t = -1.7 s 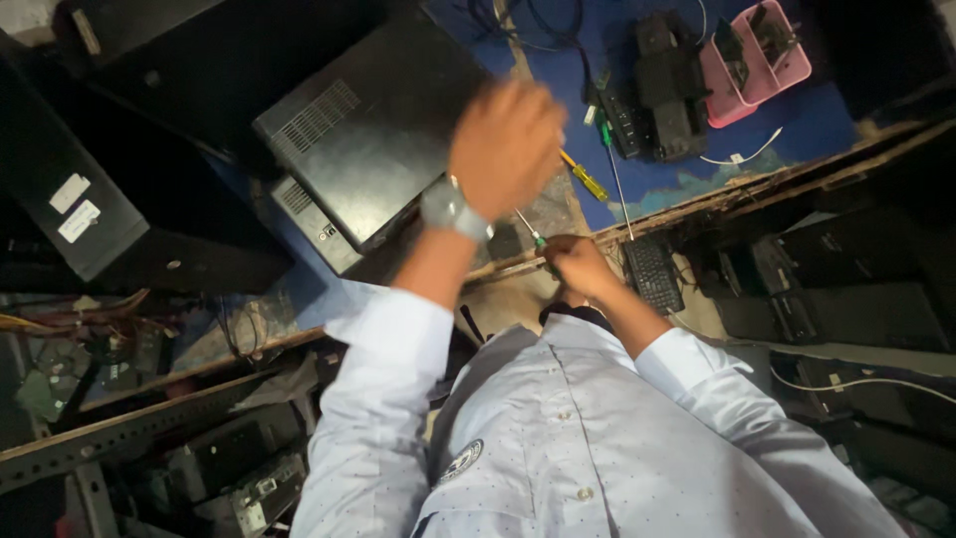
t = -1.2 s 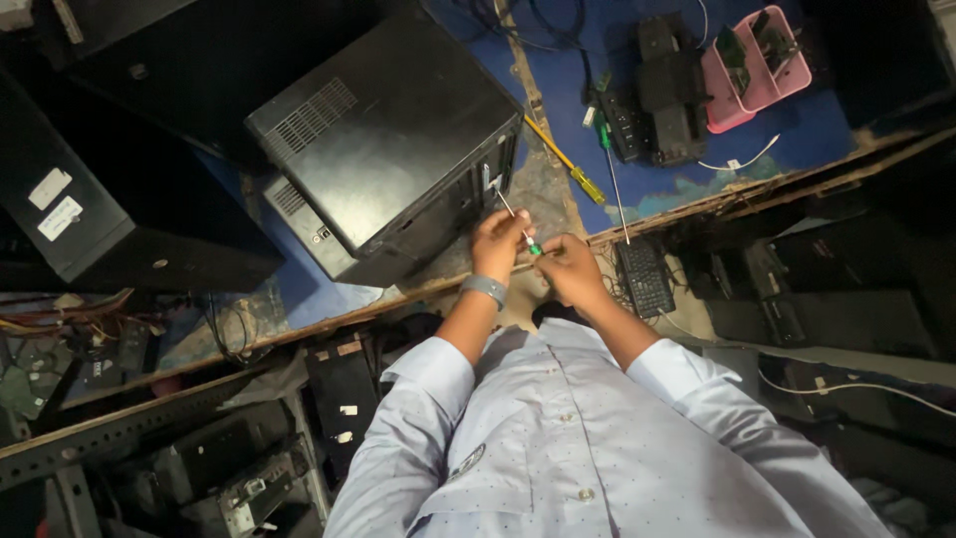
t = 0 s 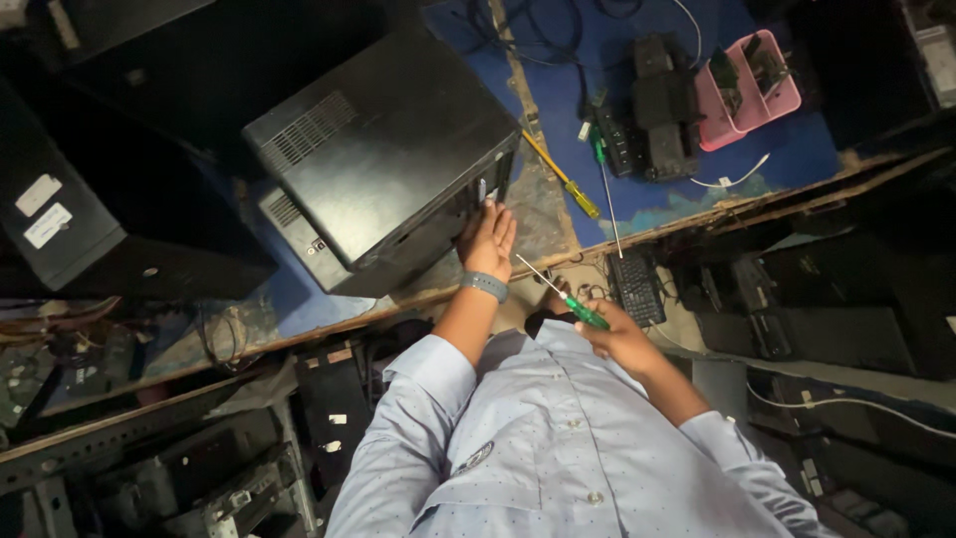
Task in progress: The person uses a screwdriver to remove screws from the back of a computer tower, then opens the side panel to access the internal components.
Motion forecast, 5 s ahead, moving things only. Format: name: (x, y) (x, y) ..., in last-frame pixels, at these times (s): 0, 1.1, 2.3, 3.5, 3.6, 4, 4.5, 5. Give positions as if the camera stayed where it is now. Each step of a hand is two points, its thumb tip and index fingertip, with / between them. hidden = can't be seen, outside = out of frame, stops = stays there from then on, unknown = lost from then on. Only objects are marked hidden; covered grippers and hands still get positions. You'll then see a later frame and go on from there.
short green-handled screwdriver: (568, 297) (583, 301) (589, 218) (598, 209) stops
metal expansion slot cover: (482, 190) (472, 185) (480, 219) (480, 219) (480, 219) (480, 219) (483, 231) (483, 237)
left hand: (490, 208)/(490, 203) (480, 199)/(489, 196) (547, 248)/(543, 248) (536, 270)/(532, 265) (529, 275)/(526, 270) (496, 278)/(496, 276) stops
right hand: (576, 329)/(579, 318) (591, 328)/(594, 320) (589, 246)/(603, 230) (597, 248)/(620, 225) (603, 249)/(625, 221) (518, 254)/(518, 249) (496, 230)/(493, 231) (494, 234)/(491, 239)

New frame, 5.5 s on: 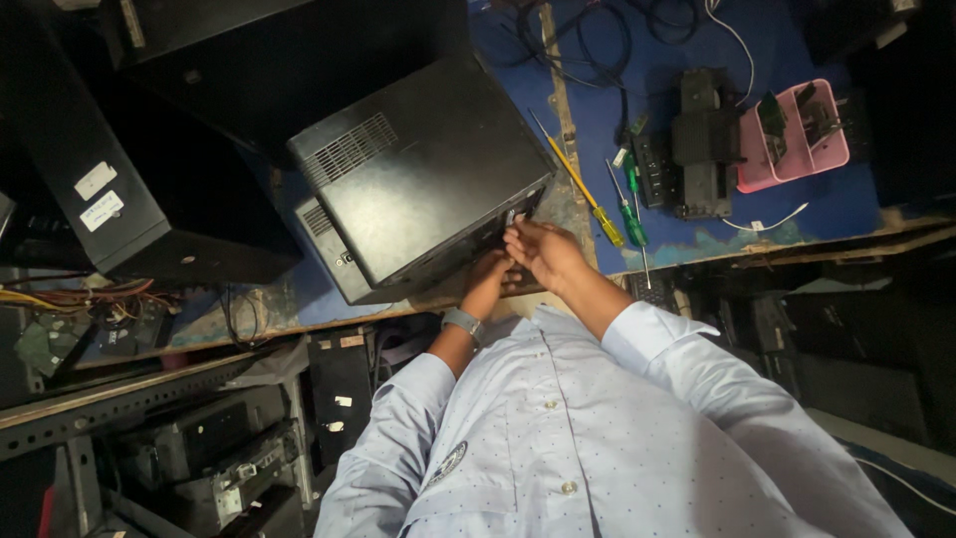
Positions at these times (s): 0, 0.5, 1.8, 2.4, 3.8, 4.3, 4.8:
metal expansion slot cover: (511, 218) (511, 218) (515, 248) (518, 273) (482, 232) stops
left hand: (509, 258)/(514, 257) (511, 256)/(517, 255) (494, 239)/(498, 243) (492, 275)/(495, 264) (480, 248)/(487, 242) stops
right hand: (523, 219)/(519, 224) (527, 217)/(516, 224) (532, 258)/(534, 260) (553, 250)/(547, 247) (489, 241)/(489, 231) stops

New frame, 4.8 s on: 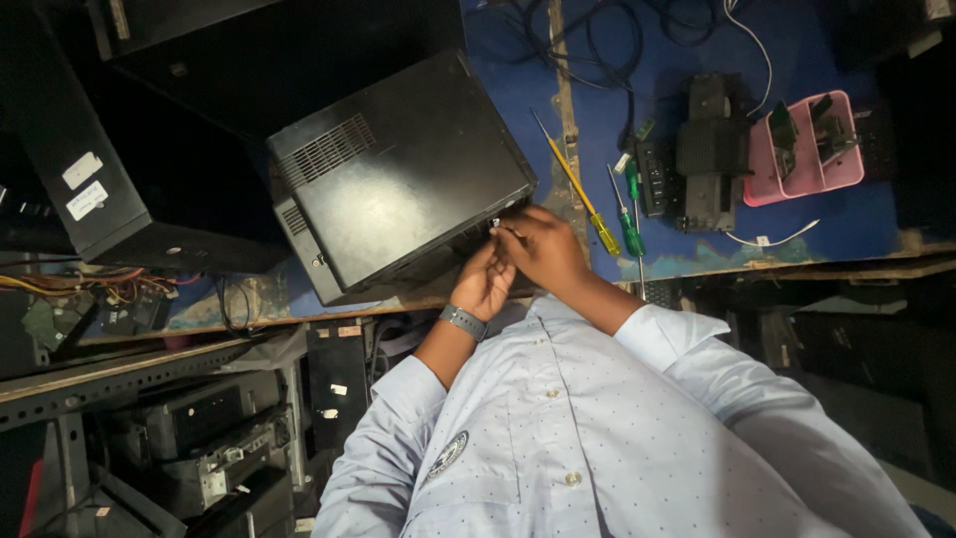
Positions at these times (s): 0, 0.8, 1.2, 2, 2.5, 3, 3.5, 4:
metal expansion slot cover: (494, 223) (495, 219) (492, 217) (464, 218) (457, 208) stops
left hand: (491, 241)/(500, 235) (489, 237)/(500, 231) (493, 234)/(501, 229) (469, 226)/(477, 232) (462, 217)/(460, 226) (468, 224)/(460, 236) (478, 220)/(472, 218) (472, 217)/(465, 220)
right hand: (498, 231)/(501, 222) (498, 229)/(502, 220) (493, 228)/(501, 221) (544, 256)/(535, 251) (496, 244)/(489, 243) (476, 219)/(473, 218) (479, 214)/(471, 214) (480, 211)/(471, 210)

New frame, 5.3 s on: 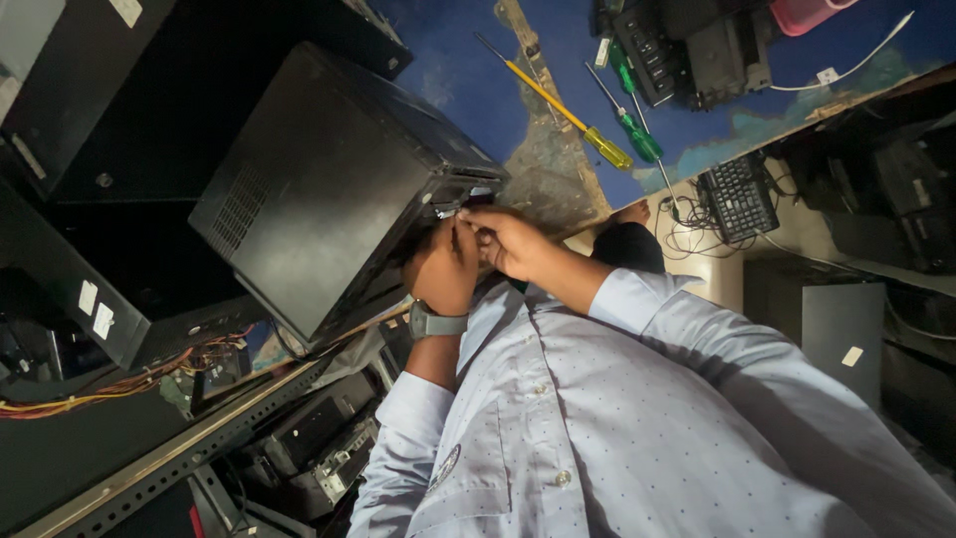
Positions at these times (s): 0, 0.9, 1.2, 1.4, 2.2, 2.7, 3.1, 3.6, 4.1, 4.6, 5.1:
left hand: (463, 223)/(457, 223) (454, 217)/(452, 228) (457, 218)/(454, 229) (457, 220)/(455, 226) (459, 219)/(456, 217) (458, 217)/(454, 214) (454, 214)/(453, 223) (456, 213)/(451, 211) (458, 231)/(441, 218) (449, 221)/(436, 209) (442, 228)/(434, 216)
right hand: (463, 211)/(462, 216) (485, 219)/(478, 211) (485, 215)/(476, 203) (481, 205)/(479, 197) (475, 200)/(483, 196) (473, 197)/(473, 195) (470, 194)/(473, 189) (466, 199)/(470, 194) stops

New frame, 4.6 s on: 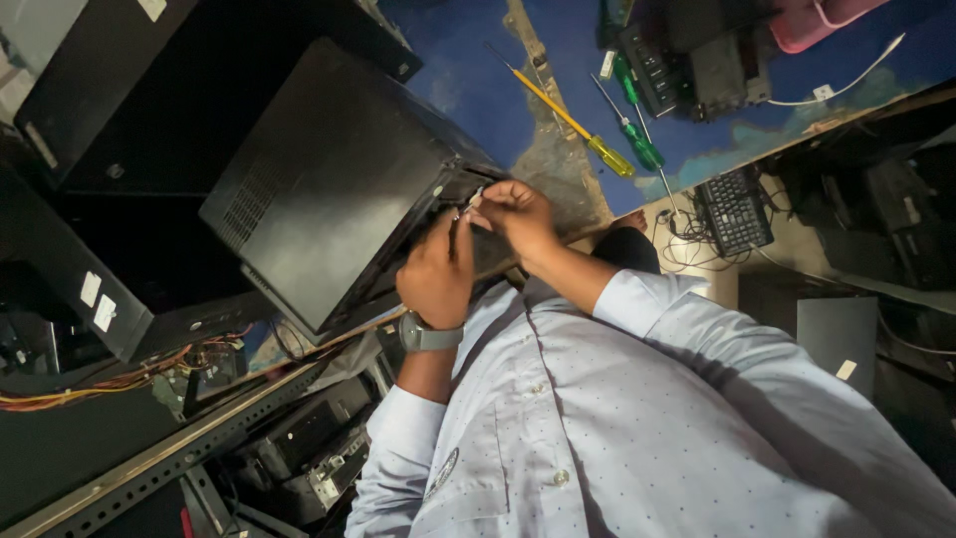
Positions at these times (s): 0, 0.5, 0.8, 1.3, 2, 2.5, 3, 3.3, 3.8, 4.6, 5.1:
left hand: (463, 218)/(450, 206) (456, 225)/(448, 214) (453, 222)/(444, 214) (456, 217)/(444, 210) (459, 218)/(454, 209) (462, 208)/(448, 205) (469, 209)/(454, 201) (476, 227)/(465, 219) (470, 227)/(462, 222) (459, 216)/(452, 210) (459, 213)/(456, 196)

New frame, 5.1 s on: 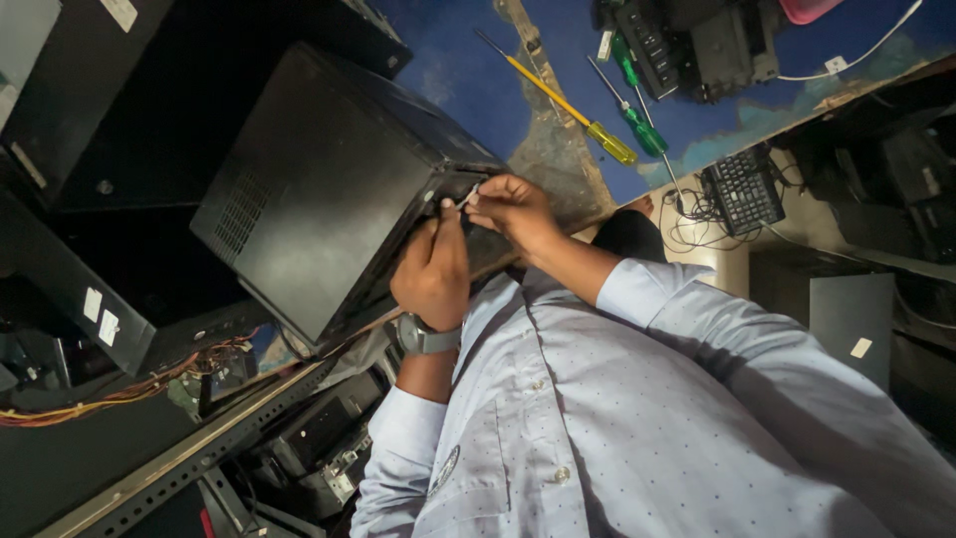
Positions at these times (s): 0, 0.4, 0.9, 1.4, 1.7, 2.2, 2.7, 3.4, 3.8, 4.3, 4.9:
right hand: (478, 201)/(481, 192) (475, 198)/(479, 195) (477, 198)/(479, 192) (474, 194)/(490, 189) (477, 194)/(503, 191) (479, 194)/(497, 188) (481, 194)/(495, 186) (478, 190)/(493, 183) (473, 208)/(484, 189) (473, 205)/(486, 190) (470, 209)/(478, 192)

